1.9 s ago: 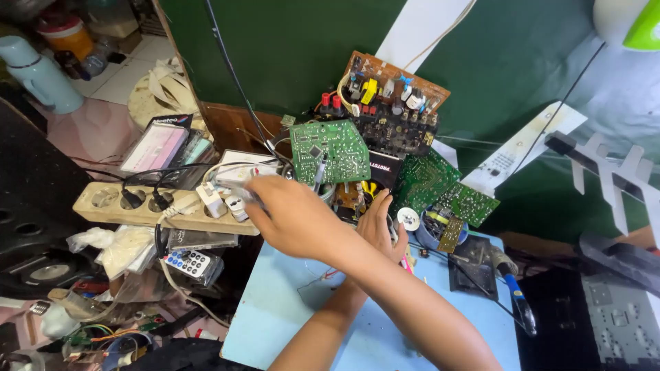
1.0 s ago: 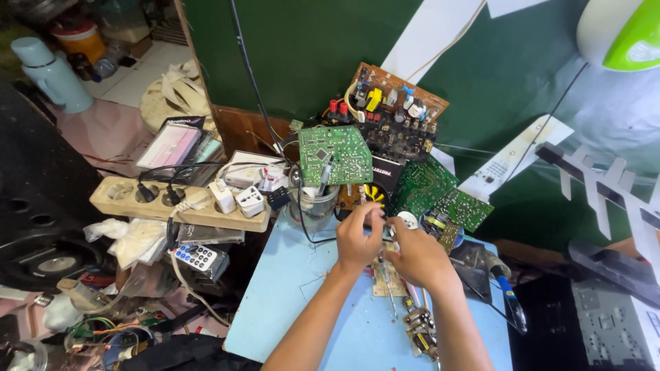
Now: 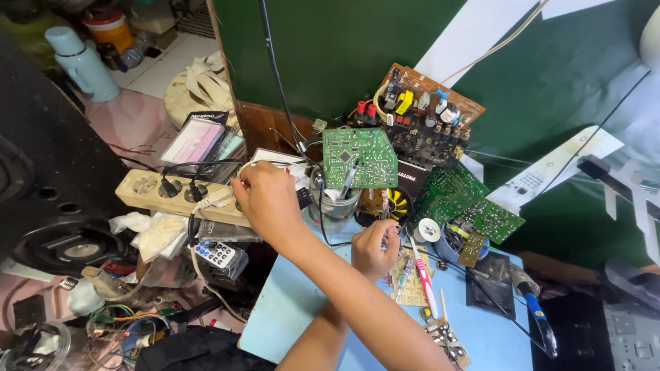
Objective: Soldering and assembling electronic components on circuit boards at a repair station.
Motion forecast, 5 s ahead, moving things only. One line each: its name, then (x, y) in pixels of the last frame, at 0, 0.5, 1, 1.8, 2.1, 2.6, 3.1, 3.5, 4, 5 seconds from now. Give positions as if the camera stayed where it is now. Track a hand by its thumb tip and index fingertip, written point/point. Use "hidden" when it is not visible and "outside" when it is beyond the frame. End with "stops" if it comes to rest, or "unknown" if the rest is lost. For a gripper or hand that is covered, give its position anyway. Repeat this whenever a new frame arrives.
clear-handled tester screwdriver: (404, 276) (404, 276) (404, 276) (404, 276) (405, 281) (405, 287) (411, 295) (433, 286) (435, 251) (474, 210)
round white lamp socket: (428, 230) (428, 230) (428, 230) (428, 230) (428, 230) (428, 230) (428, 230) (428, 230) (429, 234) (431, 244)
left hand: (390, 227)/(396, 228) (393, 227)/(400, 226) (394, 228)/(400, 228) (392, 227)/(399, 226) (394, 230)/(391, 222) (385, 220)/(388, 214) (402, 223)/(397, 220) (397, 221)/(399, 218) (424, 243)/(423, 238) (422, 242)/(432, 237)
right hand: (235, 185)/(243, 187) (236, 181)/(243, 186) (234, 192)/(245, 181) (231, 192)/(254, 180) (328, 207)/(343, 222) (414, 253)/(411, 255) (406, 265)/(412, 257) (422, 256)/(423, 253) (435, 264)/(438, 252) (472, 203)/(479, 193)

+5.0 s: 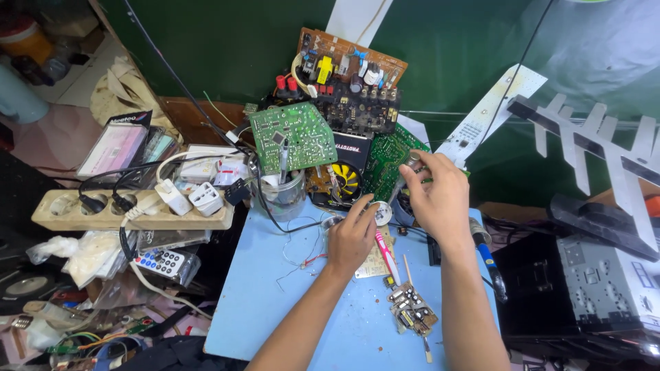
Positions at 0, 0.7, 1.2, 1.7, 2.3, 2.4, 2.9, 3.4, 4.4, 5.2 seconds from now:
clear-handled tester screwdriver: (405, 173) (393, 177) (391, 172) (394, 172) (394, 167) (396, 165) (403, 165) (411, 166) (432, 156) (415, 184)
small green circuit board with components: (411, 309) (411, 309) (411, 309) (411, 309) (411, 309) (411, 309) (411, 309) (411, 309) (413, 299) (388, 249)
round white lamp socket: (382, 213) (381, 208) (380, 202) (379, 202) (382, 203) (382, 203) (391, 205) (395, 223) stops
left hand: (369, 214)/(377, 207) (383, 218)/(375, 193) (384, 211)/(371, 191) (383, 213)/(371, 195) (386, 213)/(372, 198) (386, 214)/(372, 198) (395, 218)/(382, 199) (414, 248)/(406, 240) (414, 309)/(422, 263) (385, 261)/(397, 238)
right hand: (405, 166)/(412, 154) (393, 164)/(402, 155) (387, 163)/(399, 153) (396, 160)/(401, 147) (398, 155)/(395, 136) (401, 153)/(398, 134) (403, 151)/(410, 131) (409, 153)/(417, 133) (428, 148)/(439, 126) (415, 164)/(416, 140)

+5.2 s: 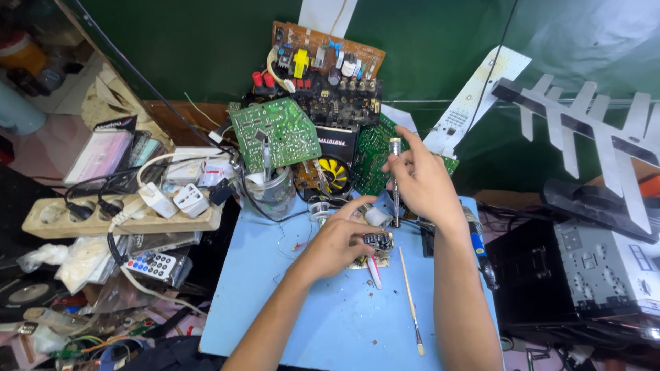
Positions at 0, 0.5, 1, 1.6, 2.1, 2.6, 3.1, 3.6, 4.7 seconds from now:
clear-handled tester screwdriver: (395, 175) (394, 185) (386, 203) (373, 199) (376, 162) (369, 155) (372, 153) (372, 153) (392, 144)
small green circuit board with components: (375, 242) (358, 202) (348, 210) (340, 206) (339, 203) (340, 206) (344, 207) (339, 204) (360, 184)
left hand: (372, 254)/(383, 231) (354, 220)/(361, 221) (323, 211)/(316, 206) (339, 221)/(316, 197) (335, 220)/(310, 196) (334, 223)/(312, 198) (338, 224)/(319, 198) (331, 220)/(310, 192) (353, 200)/(345, 186)
right hand: (394, 155)/(396, 130) (372, 163)/(372, 177) (356, 188)/(351, 186) (352, 185)/(347, 181) (376, 152)/(376, 125) (368, 148)/(377, 123) (372, 143)/(375, 126) (377, 139)/(377, 131) (393, 131)/(392, 119)

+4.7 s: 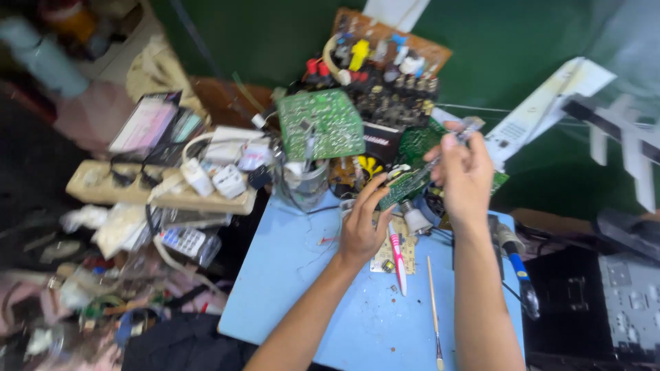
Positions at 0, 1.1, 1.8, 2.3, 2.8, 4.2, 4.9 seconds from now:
clear-handled tester screwdriver: (445, 150) (440, 152) (417, 159) (396, 151) (417, 151) (428, 151) (424, 149)
small green circuit board with components: (403, 188) (403, 198) (400, 201) (390, 199) (398, 196) stops
left hand: (394, 203)/(390, 188) (397, 213)/(382, 184) (395, 219)/(380, 184) (392, 214)/(376, 182) (399, 215)/(379, 181) stops
right hand: (450, 136)/(448, 124) (447, 137)/(439, 123) (419, 148)/(418, 130) (390, 146)/(394, 135) (416, 145)/(411, 137) (426, 148)/(429, 125) (418, 147)/(427, 130)

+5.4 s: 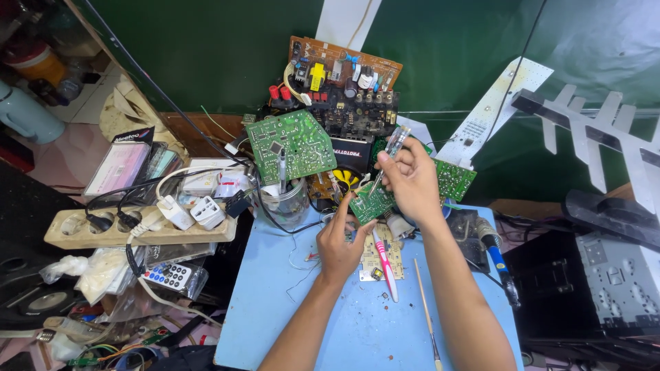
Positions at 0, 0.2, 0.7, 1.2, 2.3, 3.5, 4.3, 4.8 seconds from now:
clear-handled tester screwdriver: (388, 157) (383, 158) (379, 157) (381, 158) (376, 160) (397, 149) (400, 153) (377, 177)
small green circuit board with components: (371, 204) (370, 205) (369, 206) (368, 204) (368, 204) (371, 202) (374, 208) (372, 220)
left hand: (373, 221)/(349, 194) (373, 220)/(349, 193) (374, 222)/(350, 193) (374, 220)/(348, 192) (373, 221)/(346, 192) (373, 221)/(346, 191) (352, 216)/(356, 204) (352, 216)/(364, 211)
right hand: (382, 153)/(388, 139) (376, 159)/(386, 142) (373, 158)/(384, 141) (376, 155)/(384, 140) (373, 158)/(381, 137) (405, 141)/(402, 123) (409, 138)/(399, 131) (377, 164)/(366, 164)

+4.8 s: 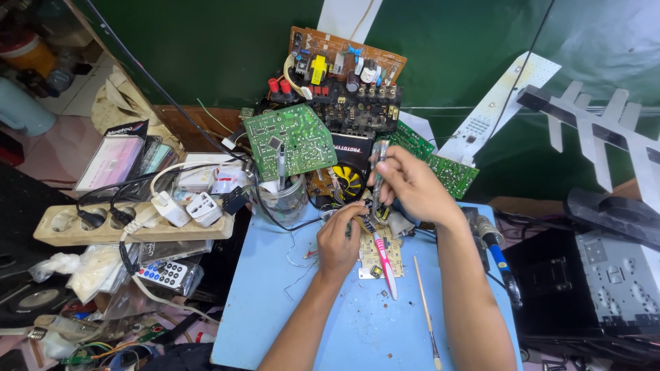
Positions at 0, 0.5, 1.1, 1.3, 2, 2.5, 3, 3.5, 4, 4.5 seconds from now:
clear-handled tester screwdriver: (378, 173) (372, 178) (375, 177) (376, 174) (379, 171) (386, 167) (396, 163) (387, 180) (383, 192) (386, 184)
small green circuit board with components: (373, 217) (374, 218) (371, 218) (372, 217) (375, 215) (375, 217) (373, 218) (379, 224) (381, 242) (376, 241)
left hand: (353, 213)/(365, 208) (352, 218)/(329, 185) (351, 215)/(314, 183) (353, 215)/(316, 183) (362, 219)/(351, 190) (379, 227)/(375, 197) (377, 218)/(356, 194) (367, 214)/(339, 186) (364, 219)/(356, 194) (359, 218)/(356, 197)
right hand: (379, 160)/(367, 160) (372, 172)/(372, 176) (381, 170)/(369, 165) (381, 170)/(372, 165) (383, 165)/(376, 162) (389, 161)/(386, 157) (392, 155)/(396, 148) (387, 168)/(377, 163) (378, 189)/(376, 192) (385, 178)/(374, 171)

